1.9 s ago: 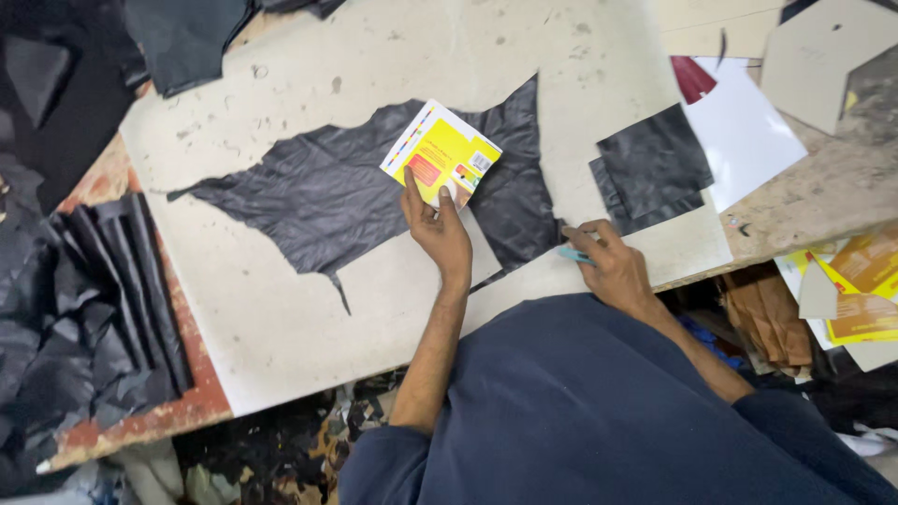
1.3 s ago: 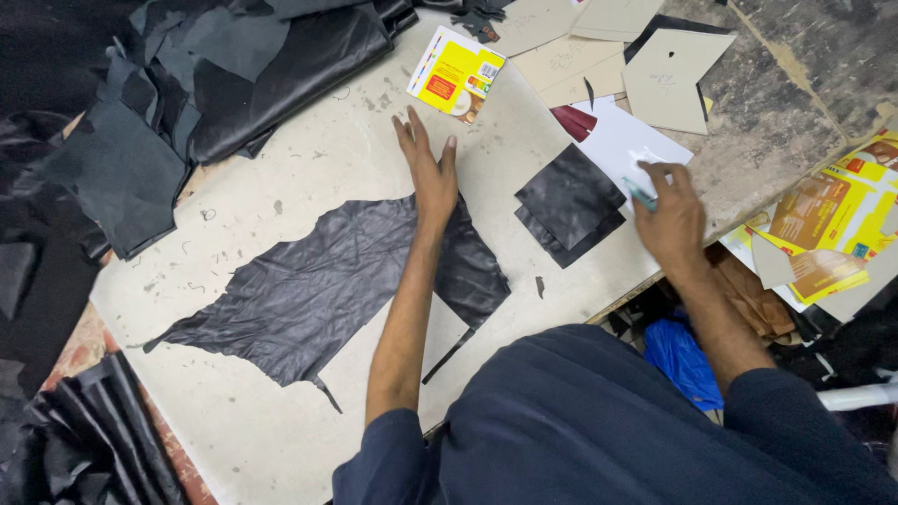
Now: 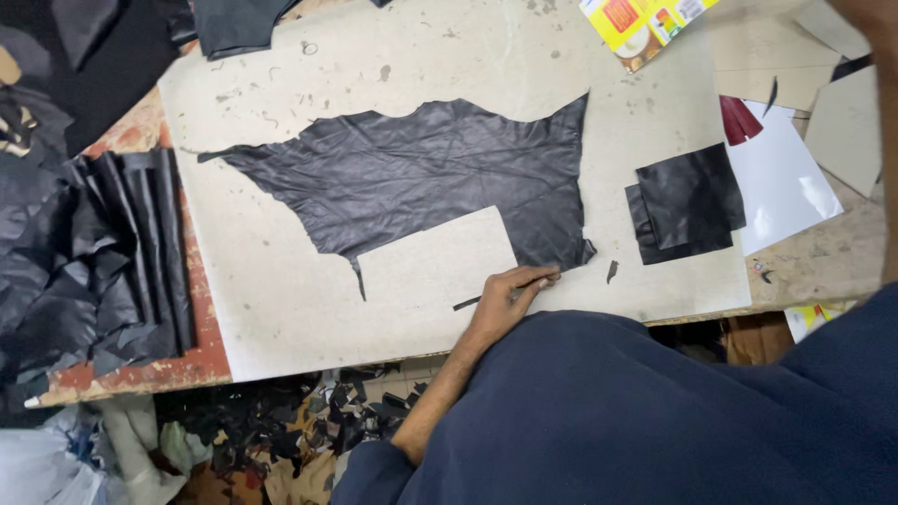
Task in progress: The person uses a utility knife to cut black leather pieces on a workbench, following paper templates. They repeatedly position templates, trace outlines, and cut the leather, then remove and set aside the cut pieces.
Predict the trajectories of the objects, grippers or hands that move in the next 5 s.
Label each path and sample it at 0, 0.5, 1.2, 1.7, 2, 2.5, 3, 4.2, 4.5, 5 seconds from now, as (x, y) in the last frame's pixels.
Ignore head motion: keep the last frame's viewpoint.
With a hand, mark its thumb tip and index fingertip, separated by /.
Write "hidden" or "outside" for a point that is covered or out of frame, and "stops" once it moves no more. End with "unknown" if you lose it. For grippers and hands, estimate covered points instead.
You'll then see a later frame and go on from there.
long round-ended card template: hidden (550, 193) (551, 195) (555, 197) (556, 198) (556, 198) (575, 182) (545, 203) stops
teal utility knife: hidden (585, 190) (595, 273) (573, 279) (572, 279) (575, 282) (584, 275) (549, 291) (575, 290) (615, 312)
left hand: (544, 283)/(555, 267) (497, 246)/(497, 228) (535, 238)/(550, 182) (538, 238)/(553, 179) (538, 239)/(554, 180) (539, 242)/(555, 182) (567, 194)/(552, 134) (548, 260)/(568, 174) stops
right hand: (741, 18)/(737, 12) (595, 191)/(591, 160) (600, 281)/(598, 248) (576, 288)/(579, 254) (574, 288)/(580, 255) (570, 288)/(580, 252) (579, 275)/(580, 249) (556, 302)/(546, 267) (571, 290)/(578, 263) (613, 315)/(618, 297)

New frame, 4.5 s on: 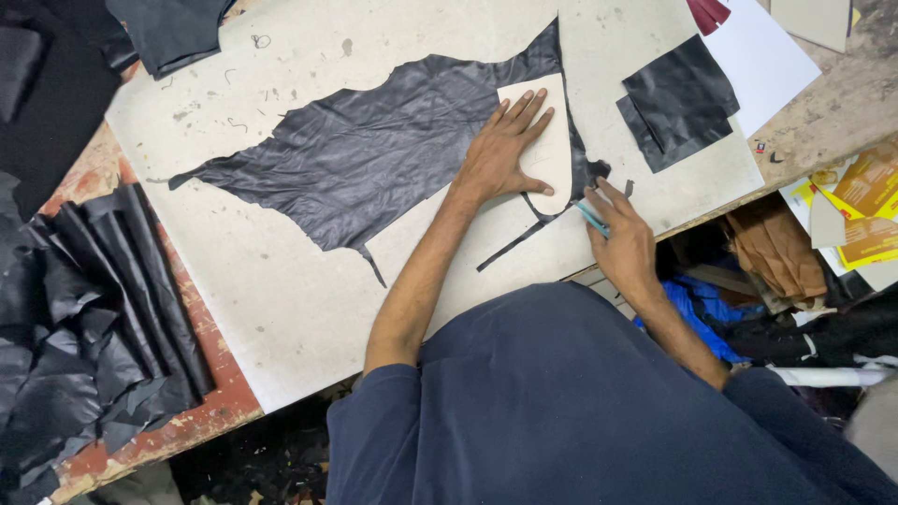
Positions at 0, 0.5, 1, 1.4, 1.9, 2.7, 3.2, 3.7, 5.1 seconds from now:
teal utility knife: (592, 219) (639, 226) (619, 250) (581, 147) (573, 83) (589, 181) (596, 200) (597, 76) (568, 202)
left hand: (552, 209)/(553, 111) (549, 205)/(551, 109) (546, 200)/(552, 105) (541, 192)/(547, 100) (554, 202)/(554, 94) (562, 207)/(559, 97) (560, 204)/(568, 95) (557, 138)/(556, 89) (555, 155)/(564, 57)
right hand: (588, 220)/(588, 191) (638, 230)/(638, 211) (618, 262)/(612, 251) (586, 164)/(593, 178) (568, 92)/(580, 88) (586, 203)/(596, 201) (601, 229)/(610, 236) (609, 86)/(605, 81) (577, 202)/(570, 183)

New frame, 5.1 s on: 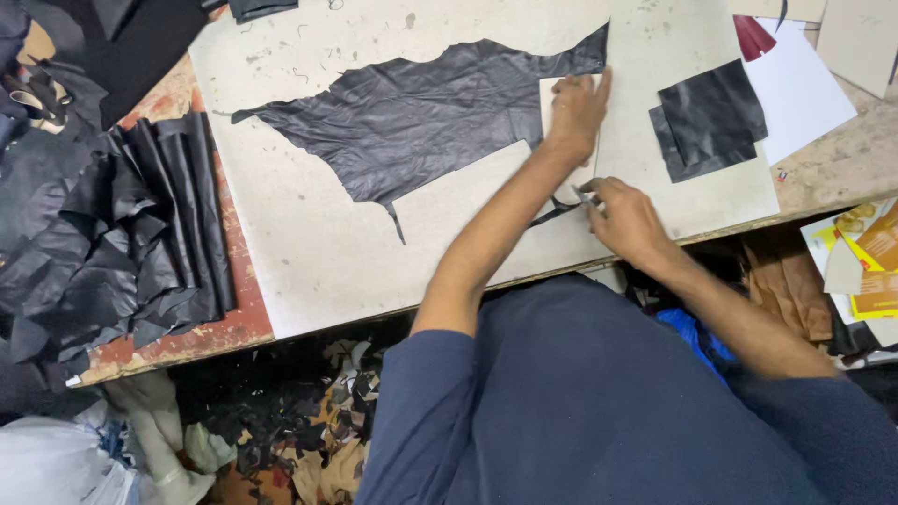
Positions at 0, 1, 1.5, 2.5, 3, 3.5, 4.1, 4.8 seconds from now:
long round-ended card template: (570, 137) (588, 138) (584, 142) (574, 134) (574, 129) (473, 39) (468, 49) outside
teal utility knife: (588, 198) (544, 97) (556, 203) (558, 203) (628, 170) (639, 162) stops
round-ended black leather piece: hidden hidden hidden hidden hidden (570, 145) outside (556, 12)
left hand: (584, 154)/(610, 62) (574, 98)/(595, 76) (592, 120)/(656, 70) (581, 161)/(614, 55) (581, 102)/(623, 28) (446, 77)/(439, 67) (447, 92)/(445, 86) outside
right hand: (595, 198)/(592, 179) (551, 111)/(557, 100) (566, 214)/(564, 199) (586, 221)/(578, 213) (627, 173)/(618, 160) (583, 115)/(599, 113) outside (615, 22)/outside

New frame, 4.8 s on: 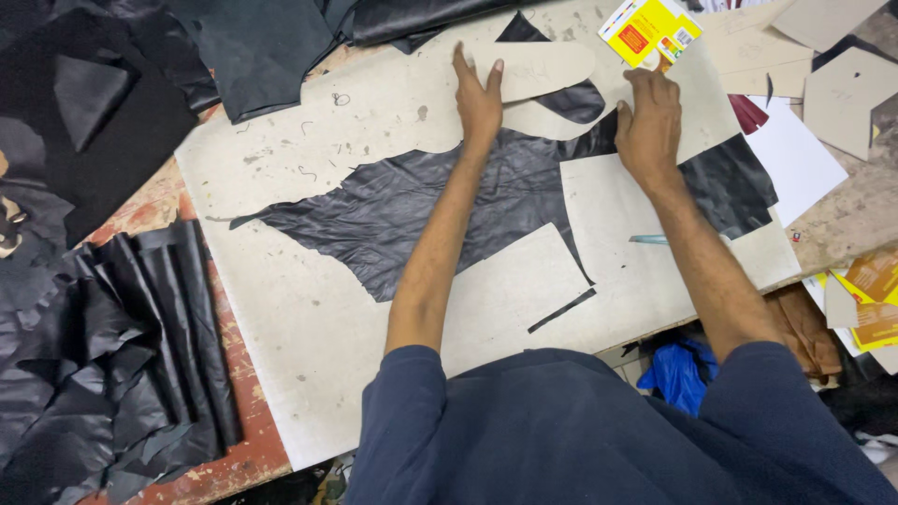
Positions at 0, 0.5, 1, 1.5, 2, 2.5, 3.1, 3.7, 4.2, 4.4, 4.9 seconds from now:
square yellow printed template: (650, 31) (654, 39) (658, 47) (518, 194) (518, 196) (514, 196) (513, 191) (506, 187) (502, 187) (503, 188) (513, 187)
teal utility knife: (650, 238) (650, 238) (650, 238) (650, 238) (650, 238) (650, 238) (650, 238) (662, 240) (549, 162) (545, 160) (598, 263)
large irregular black leather hide: (414, 210) (433, 206) (434, 213) (411, 218) stops
left hand: (500, 56)/(458, 33) (415, 248)/(370, 223) (371, 276)/(339, 254) (518, 252)/(498, 193) (506, 253)/(496, 194) (501, 256)/(489, 196) (497, 212)/(497, 181) (507, 198)/(538, 177) (505, 192)/(531, 160) (506, 188)/(532, 157) (515, 193)/(537, 154)

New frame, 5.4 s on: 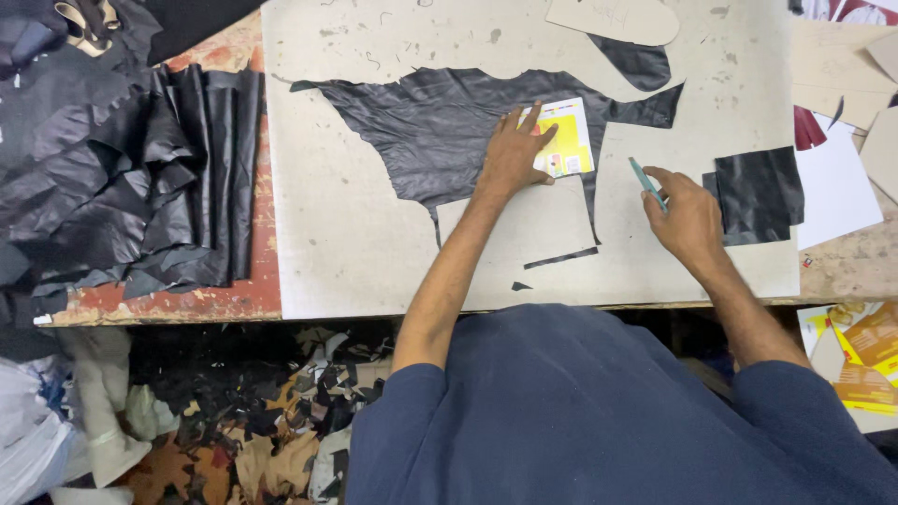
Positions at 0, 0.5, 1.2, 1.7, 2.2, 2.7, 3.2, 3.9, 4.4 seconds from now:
teal utility knife: (647, 184) (622, 171) (662, 148) (668, 139) (626, 112) (532, 102) (540, 103) (649, 187) (598, 124)
pointed black leather offcut: hidden hidden hidden hidden hidden (649, 111) (649, 111) (649, 111) (582, 157)
left hand: (547, 187)/(556, 125) (534, 186)/(549, 129) (528, 175)/(549, 123) (531, 177)/(548, 123) (536, 173)/(555, 118) (547, 142)/(554, 111) (538, 140)/(549, 112) (540, 144)/(554, 112) (557, 141)/(575, 110)
right hand: (645, 195)/(648, 169) (642, 178)/(626, 165) (663, 160)/(645, 150) (692, 151)/(673, 138) (637, 121)/(627, 106) (538, 100)/(531, 94) (559, 115)/(542, 101) (673, 197)/(664, 195) (578, 136)/(593, 107)

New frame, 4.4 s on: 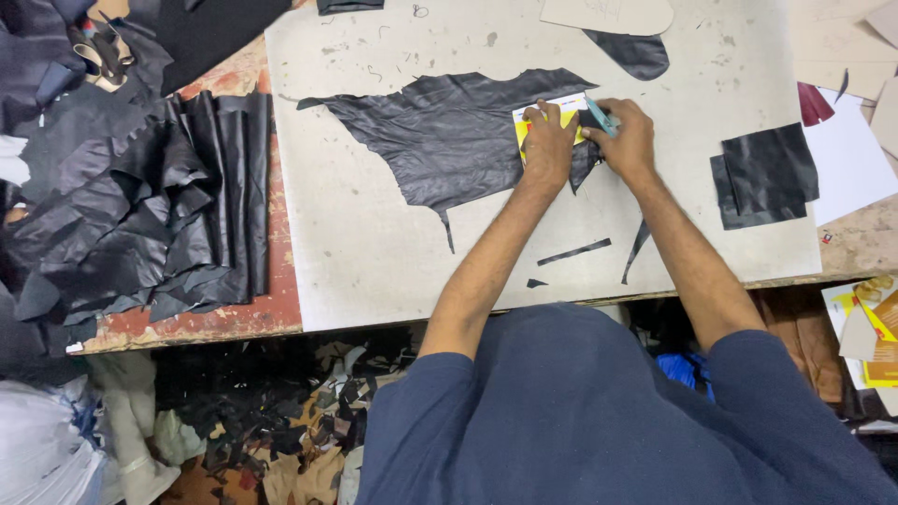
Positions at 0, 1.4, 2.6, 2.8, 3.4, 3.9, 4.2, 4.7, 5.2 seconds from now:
square yellow printed template: (553, 132) (550, 134) (565, 140) (566, 140) (569, 145) (570, 145) (541, 166) (458, 164) (455, 163)
teal utility knife: (600, 116) (597, 129) (535, 143) (530, 134) (548, 232) (647, 157) (628, 139) (631, 133) (671, 144)
square black leather piece: hidden hidden hidden hidden hidden hidden (589, 124) (596, 135) (622, 135)
left hand: (561, 137)/(576, 105) (556, 146)/(584, 116) (532, 113)/(565, 113) (536, 113)/(578, 107) (574, 114)/(573, 107) (568, 179)/(573, 100) (518, 166)/(534, 115) (438, 160)/(460, 131) (441, 162)/(450, 125)
right hand: (581, 130)/(595, 100) (596, 137)/(606, 144) (533, 157)/(537, 136) (524, 136)/(527, 117) (544, 234)/(545, 217) (635, 159)/(647, 154) (605, 149)/(633, 148) (630, 144)/(639, 143) (642, 145)/(671, 141)

